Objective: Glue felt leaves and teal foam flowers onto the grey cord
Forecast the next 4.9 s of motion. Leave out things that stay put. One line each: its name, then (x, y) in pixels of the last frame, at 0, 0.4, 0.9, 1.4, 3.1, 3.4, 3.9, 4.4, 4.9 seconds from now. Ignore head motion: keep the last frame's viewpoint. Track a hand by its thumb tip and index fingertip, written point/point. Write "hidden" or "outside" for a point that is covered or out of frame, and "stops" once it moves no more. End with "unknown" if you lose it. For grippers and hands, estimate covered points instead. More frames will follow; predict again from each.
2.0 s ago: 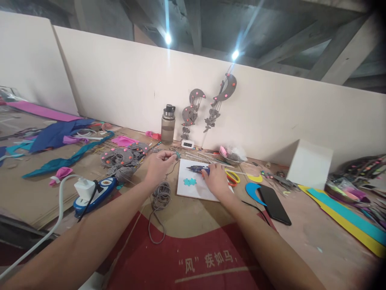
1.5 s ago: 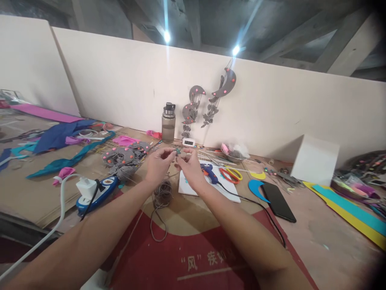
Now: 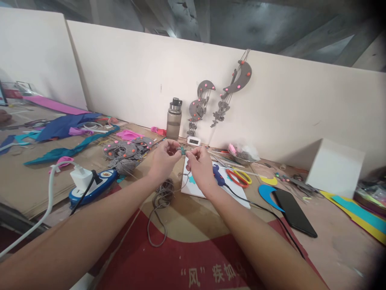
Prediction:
blue hot glue gun: (217, 172) (217, 172) (217, 172) (217, 172) (217, 172) (217, 172) (208, 168) (207, 164) (205, 160)
left hand: (182, 151)/(179, 147) (182, 152)/(179, 147) (184, 154)/(181, 148) (185, 154)/(186, 154) (184, 155)/(182, 159) (183, 152)/(181, 153) (181, 151)/(178, 153) stops

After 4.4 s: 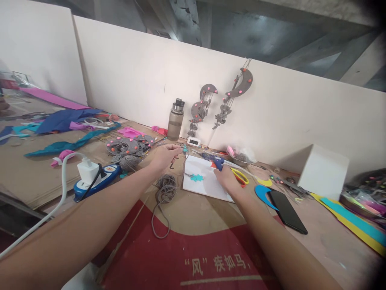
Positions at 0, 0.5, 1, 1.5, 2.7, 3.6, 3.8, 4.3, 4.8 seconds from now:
blue hot glue gun: (209, 163) (209, 158) (204, 161) (203, 162) (202, 163) (215, 164) (212, 168) (221, 171) (221, 171)
teal foam flower with grey felt leaves: (185, 150) (183, 151) (185, 152) (186, 152) (186, 153) (188, 156) (190, 157) (198, 163) (198, 166)
left hand: (184, 149)/(181, 151) (182, 151)/(180, 152) (185, 153)/(181, 154) (186, 152)/(183, 154) (186, 153)/(183, 155) (188, 155)/(184, 158) (190, 156)/(187, 158) (196, 164)/(197, 165) (198, 165)/(197, 167)

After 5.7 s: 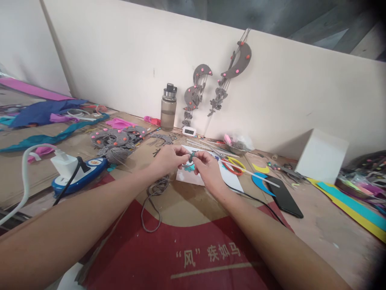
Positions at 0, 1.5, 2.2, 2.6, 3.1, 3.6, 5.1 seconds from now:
blue hot glue gun: (215, 160) (215, 160) (215, 160) (207, 158) (209, 153) (202, 146) (196, 150)
teal foam flower with grey felt leaves: (192, 156) (192, 156) (186, 150) (180, 146) stops
left hand: (190, 158)/(190, 159) (192, 158)/(191, 158) (184, 152)/(184, 154) (180, 146)/(175, 151) stops
right hand: (193, 158)/(194, 159) (195, 158)/(195, 161) (203, 152)/(201, 150) (214, 149)/(211, 156) (211, 161)/(212, 161) (198, 158)/(199, 149) (195, 162)/(196, 157)

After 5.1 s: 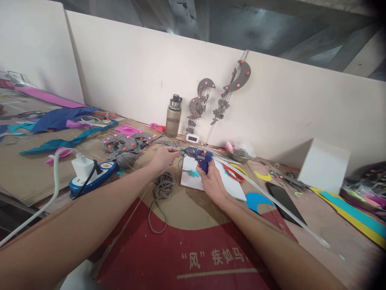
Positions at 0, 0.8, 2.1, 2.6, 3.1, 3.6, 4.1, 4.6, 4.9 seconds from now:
blue hot glue gun: (201, 156) (201, 157) hidden (208, 160) (222, 175) stops
teal foam flower with grey felt leaves: (183, 152) (183, 152) (183, 152) (184, 150) (192, 148) (194, 157) (192, 161) (189, 154) (191, 156)
left hand: (184, 153)/(180, 156) (184, 153)/(181, 156) (183, 152)/(179, 155) (186, 152)/(182, 154) (193, 150)/(187, 153) (190, 151)/(191, 155) (191, 159)/(190, 161) (189, 153)/(186, 154) (190, 155)/(188, 151)

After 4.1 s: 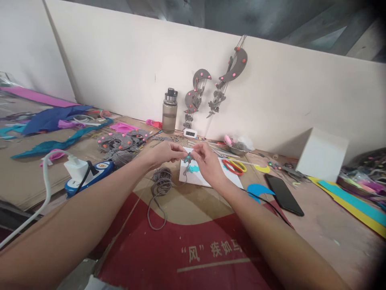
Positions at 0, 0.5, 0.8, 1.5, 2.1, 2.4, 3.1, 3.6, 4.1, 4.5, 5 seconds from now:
teal foam flower with grey felt leaves: (189, 157) (186, 151) (188, 152) (185, 150) (192, 154) (193, 154) (194, 156) (194, 156) (190, 156) stops
left hand: (188, 155)/(186, 158) (185, 149)/(182, 150) (187, 151)/(185, 147) (188, 152)/(182, 149) (192, 155)/(186, 154) (195, 157)/(188, 156) (198, 161)/(193, 163) (200, 161)/(197, 163) (191, 159)/(190, 161) (194, 158)/(192, 161) (193, 158)/(191, 155)
right hand: (193, 154)/(193, 150) (190, 157)/(192, 158) (196, 155)/(194, 159) (194, 156)/(196, 152) (198, 152)/(197, 160) (198, 151)/(197, 162) (196, 152)/(199, 165) (197, 152)/(200, 164) (195, 155)/(194, 159) (196, 155)/(195, 155) (195, 157)/(195, 151)

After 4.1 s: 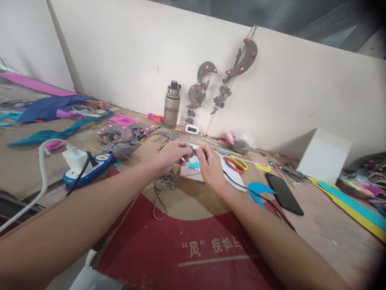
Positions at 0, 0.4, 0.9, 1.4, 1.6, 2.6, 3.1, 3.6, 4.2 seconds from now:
left hand: (195, 154)/(193, 155) (197, 153)/(195, 156) (196, 153)/(194, 150) (196, 153)/(195, 153) (193, 151)/(192, 153) (198, 145)/(195, 149) (197, 148)/(195, 151) (199, 149)/(196, 153) (195, 147)/(194, 150)
right hand: (199, 150)/(197, 154) (199, 151)/(198, 150) (198, 152)/(198, 146) (198, 151)/(198, 153) (196, 153)/(197, 148) (197, 153)/(195, 153) (200, 149)/(200, 155) (200, 147)/(202, 156) (200, 150)/(198, 151)

